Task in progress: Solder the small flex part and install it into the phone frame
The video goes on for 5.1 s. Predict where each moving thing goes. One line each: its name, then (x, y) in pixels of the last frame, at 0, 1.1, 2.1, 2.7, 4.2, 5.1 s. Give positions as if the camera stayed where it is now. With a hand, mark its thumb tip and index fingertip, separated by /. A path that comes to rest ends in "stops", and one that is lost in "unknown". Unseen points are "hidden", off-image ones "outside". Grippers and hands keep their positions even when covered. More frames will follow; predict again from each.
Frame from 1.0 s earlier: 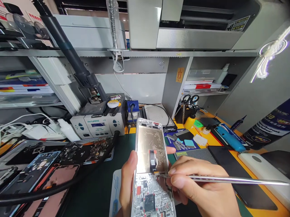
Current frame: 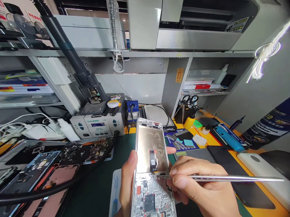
silver phone frame: (152, 172) (152, 172) (147, 164) (143, 158) outside (144, 168)
metal tweezers: (220, 178) (220, 176) (229, 156) (199, 154) hidden (190, 158)
left hand: (133, 147)/(175, 148) (131, 150)/(170, 152) (133, 141)/(181, 149) (128, 145)/(165, 139) (144, 206)/outside (139, 145)/(156, 148)
right hand: (170, 176)/(170, 185) (173, 174)/(172, 184) (196, 143)/(186, 156) (191, 160)/(193, 166) (172, 160)/(167, 161) (185, 157)/(186, 155)

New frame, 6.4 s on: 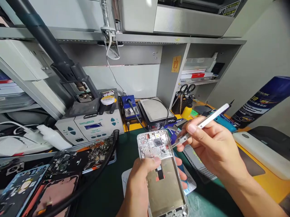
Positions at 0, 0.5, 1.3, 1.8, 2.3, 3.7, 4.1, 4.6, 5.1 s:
silver phone frame: (161, 175) (167, 178) (168, 181) (168, 181) (168, 181) (157, 181) (160, 184) (158, 190) (158, 190)
metal tweezers: (199, 127) (202, 134) (206, 138) (204, 138) (205, 138) (201, 121) (178, 136) (133, 132) (129, 139)
left hand: (158, 154)/(177, 162) (168, 168)/(174, 159) (168, 170)/(167, 159) (168, 171)/(169, 158) (169, 172)/(167, 155) (146, 156)/(144, 144) (154, 154)/(149, 145) (143, 148)/(146, 152) (139, 146)/(140, 157)
right hand: (187, 127)/(188, 131) (186, 139)/(189, 142) (184, 146)/(187, 150) (183, 145)/(186, 149) (182, 145)/(188, 150) (182, 122)/(185, 127) (163, 142)/(167, 147) (175, 113)/(175, 112) (179, 96)/(182, 94)

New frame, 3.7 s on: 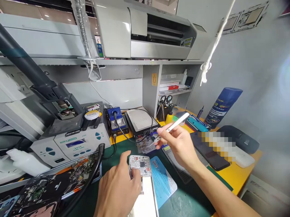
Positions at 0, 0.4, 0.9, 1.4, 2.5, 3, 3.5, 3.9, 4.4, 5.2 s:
silver phone frame: (144, 190) (145, 193) (143, 199) stops
metal tweezers: (171, 128) (155, 143) (116, 144) (112, 151) (118, 161) (98, 177) (91, 178) (95, 176) (97, 176) (99, 176)
metal tweezers with holes: hidden hidden hidden hidden (163, 148) (151, 151) (150, 154) stops
left hand: (131, 166)/(130, 154) (136, 163)/(133, 155) (125, 158)/(128, 162) (121, 157)/(123, 167) (131, 175)/(134, 174) (125, 179)/(129, 177) (123, 185)/(128, 180) (122, 183)/(127, 177) (124, 182)/(129, 177) (122, 182)/(129, 175)
right hand: (156, 131)/(160, 134) (143, 150)/(146, 154) (154, 122)/(155, 121) (160, 106)/(162, 104) (155, 163)/(156, 166) (140, 165)/(144, 167) (139, 168)/(142, 170) (139, 170)/(142, 171) (139, 170)/(141, 174) (139, 173)/(140, 175)

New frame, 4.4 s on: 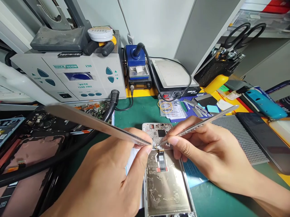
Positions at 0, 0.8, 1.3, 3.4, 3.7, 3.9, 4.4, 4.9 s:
metal tweezers with holes: (198, 125) (199, 126) (199, 127) (198, 131) stops

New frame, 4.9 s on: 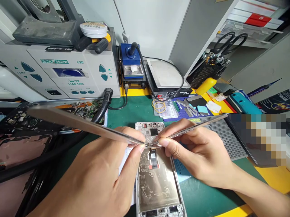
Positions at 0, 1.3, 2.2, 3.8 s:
metal tweezers: (93, 128) (90, 135) (100, 138) (130, 133)
left hand: (134, 146)/(147, 146) (130, 161)/(144, 141) (135, 161)/(144, 141) (136, 145)/(143, 146)
right hand: (163, 143)/(160, 145) (163, 144)/(161, 147) (164, 142)/(160, 144) (219, 46)/(223, 46)

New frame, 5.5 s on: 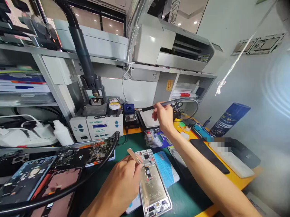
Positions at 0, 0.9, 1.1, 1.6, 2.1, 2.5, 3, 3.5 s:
metal tweezers: (135, 157) (119, 164) (114, 169) (114, 170) (113, 171) (113, 171) stops
soldering iron: (156, 107) (160, 135) stops
left hand: (138, 162)/(142, 169) (136, 165)/(144, 159) (136, 166)/(143, 159) (137, 167)/(144, 159) (137, 168)/(143, 160) (137, 168)/(143, 160) (137, 166)/(143, 159) (137, 162)/(142, 160)
right hand: (152, 104)/(150, 108) (152, 138)/(157, 146) (151, 138)/(158, 146) (149, 139)/(155, 143) stops

